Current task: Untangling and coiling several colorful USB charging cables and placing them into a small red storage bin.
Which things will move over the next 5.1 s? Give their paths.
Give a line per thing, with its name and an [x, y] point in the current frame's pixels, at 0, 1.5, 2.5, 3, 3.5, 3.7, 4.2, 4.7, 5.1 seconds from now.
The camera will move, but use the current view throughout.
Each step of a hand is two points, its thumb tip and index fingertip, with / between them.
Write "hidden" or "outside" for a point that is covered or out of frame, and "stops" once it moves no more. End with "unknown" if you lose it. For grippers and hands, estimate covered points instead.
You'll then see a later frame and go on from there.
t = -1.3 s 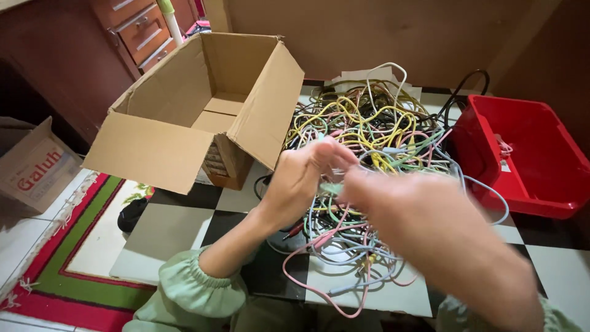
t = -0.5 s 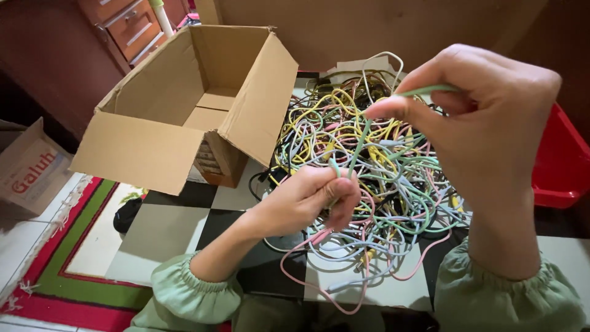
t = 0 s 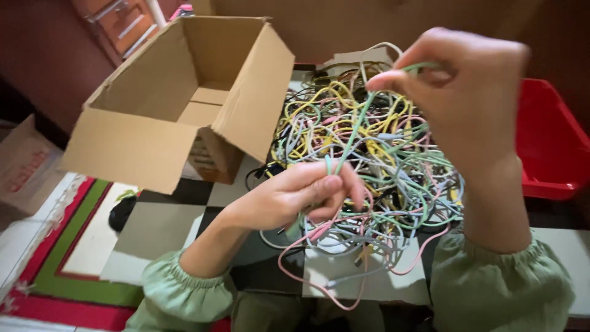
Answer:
mint green USB cable: [339, 163] [291, 148] [285, 143] [309, 146] [315, 172] [281, 151] [289, 151] [315, 167] [320, 156]
left hand: [340, 181]/[354, 205] [308, 143]/[340, 105] [276, 129]/[304, 160] [315, 153]/[340, 158] [303, 158]/[318, 203] [266, 119]/[281, 156] [285, 118]/[294, 143] [290, 126]/[316, 179] [331, 159]/[332, 192]
right hand: [376, 77]/[403, 70] [320, 188]/[323, 186] [328, 113]/[322, 115] [310, 190]/[334, 181] [308, 124]/[339, 145] [315, 123]/[336, 136] [313, 191]/[321, 198] [322, 171]/[316, 144] [330, 170]/[307, 151]

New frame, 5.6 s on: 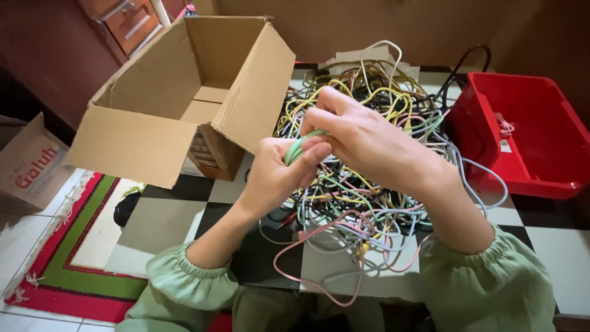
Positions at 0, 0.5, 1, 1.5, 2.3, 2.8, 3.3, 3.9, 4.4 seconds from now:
mint green USB cable: [300, 148] [310, 143] [313, 146] [304, 138] [304, 123] [303, 126] [313, 142] [307, 133] [311, 136]
left hand: [323, 148]/[309, 177] [281, 129]/[293, 156] [307, 140]/[319, 143] [281, 124]/[291, 144] [275, 117]/[297, 134] [275, 117]/[293, 129] [290, 131]/[308, 143] [293, 130]/[299, 139] [300, 130]/[305, 139]
right hand: [317, 148]/[310, 135] [327, 137]/[319, 123] [318, 144]/[316, 121] [306, 166]/[302, 147] [317, 126]/[319, 107] [313, 112]/[323, 105] [328, 120]/[307, 117] [310, 129]/[299, 119] [316, 155]/[304, 136]

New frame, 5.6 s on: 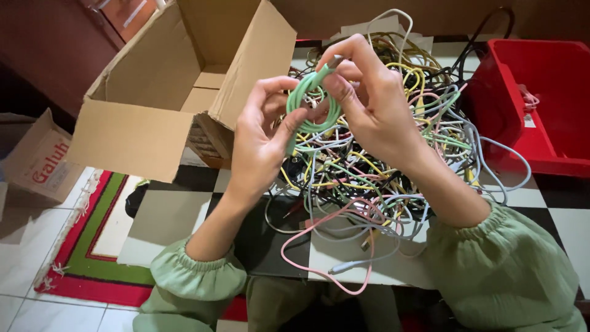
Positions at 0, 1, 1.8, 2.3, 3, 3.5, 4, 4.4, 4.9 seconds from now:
mint green USB cable: [313, 103] [329, 127] [331, 110] [345, 130] [482, 117] [587, 79] [535, 92] [506, 98] [495, 97]
left hand: [306, 111]/[297, 84] [321, 125]/[314, 101] [250, 88]/[290, 87] [297, 114]/[328, 128] [322, 134]/[375, 148] [462, 188]/[473, 177] [450, 179]/[460, 176] [485, 205]/[484, 200] [495, 192]/[490, 191]
right hand: [326, 73]/[327, 65] [331, 112]/[319, 93] [336, 99]/[324, 72] [347, 121]/[325, 94] [493, 112]/[470, 91] outside [502, 95]/[491, 80] [514, 86]/[506, 77] [506, 97]/[500, 90]

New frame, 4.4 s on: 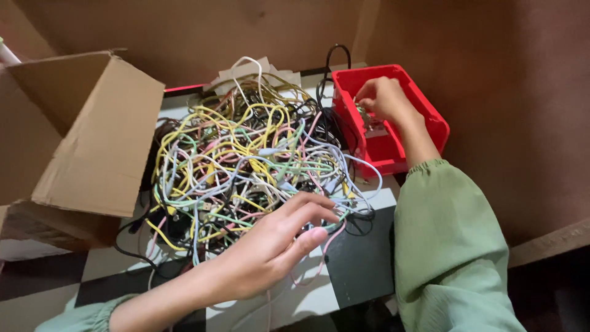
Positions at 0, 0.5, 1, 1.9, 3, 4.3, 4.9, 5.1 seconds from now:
light blue USB cable: [262, 265] [262, 265] [262, 265] [262, 265] [215, 201] [211, 166] [185, 181] [201, 179]
left hand: [323, 234]/[331, 225] [333, 218]/[336, 214] [291, 222]/[273, 219] [181, 207]/[182, 202] [182, 209]/[180, 196] [157, 195]/[158, 191] [173, 206]/[157, 196] [182, 224]/[179, 211]
right hand: [365, 106]/[358, 99] [364, 114]/[359, 109] [308, 74]/[304, 74] [231, 239]/[220, 214] [211, 233]/[220, 206] [205, 167]/[211, 142] [163, 204]/[146, 178] [150, 216]/[159, 207]

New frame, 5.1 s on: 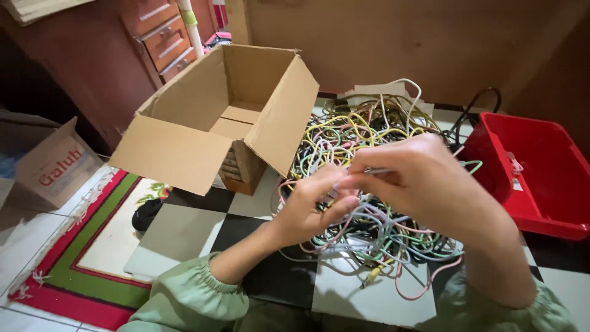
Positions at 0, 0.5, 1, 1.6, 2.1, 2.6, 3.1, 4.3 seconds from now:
light blue USB cable: [360, 173] [432, 145] [390, 170] [336, 123] [336, 145] [322, 181] [341, 177] [325, 185]
left hand: [356, 203]/[350, 192] [336, 179]/[337, 181] [279, 136]/[292, 155] [300, 150]/[298, 172] [319, 191]/[337, 210] [327, 204]/[352, 193] [323, 186]/[334, 217] [326, 187]/[348, 200]

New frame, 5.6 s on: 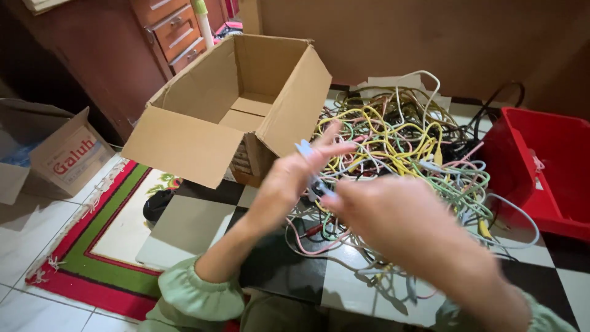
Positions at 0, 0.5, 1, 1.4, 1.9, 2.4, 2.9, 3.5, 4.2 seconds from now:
light blue USB cable: [312, 168] [351, 204] [312, 173] [318, 173] [330, 203] [318, 171] [316, 154] [314, 158] [312, 151]
left hand: [313, 153]/[349, 150] [333, 211]/[336, 250] [315, 166]/[344, 139] [335, 174]/[344, 153] [323, 190]/[307, 227] [305, 164]/[308, 194] [294, 141]/[302, 173] [301, 148]/[318, 154] [307, 149]/[324, 147]
right hand: [331, 208]/[353, 210] [435, 81]/[441, 117] [327, 195]/[325, 201] [324, 223]/[355, 232] [343, 206]/[338, 176] [335, 183]/[336, 174] [344, 169]/[345, 155] [336, 155]/[323, 145] [319, 154]/[320, 136]

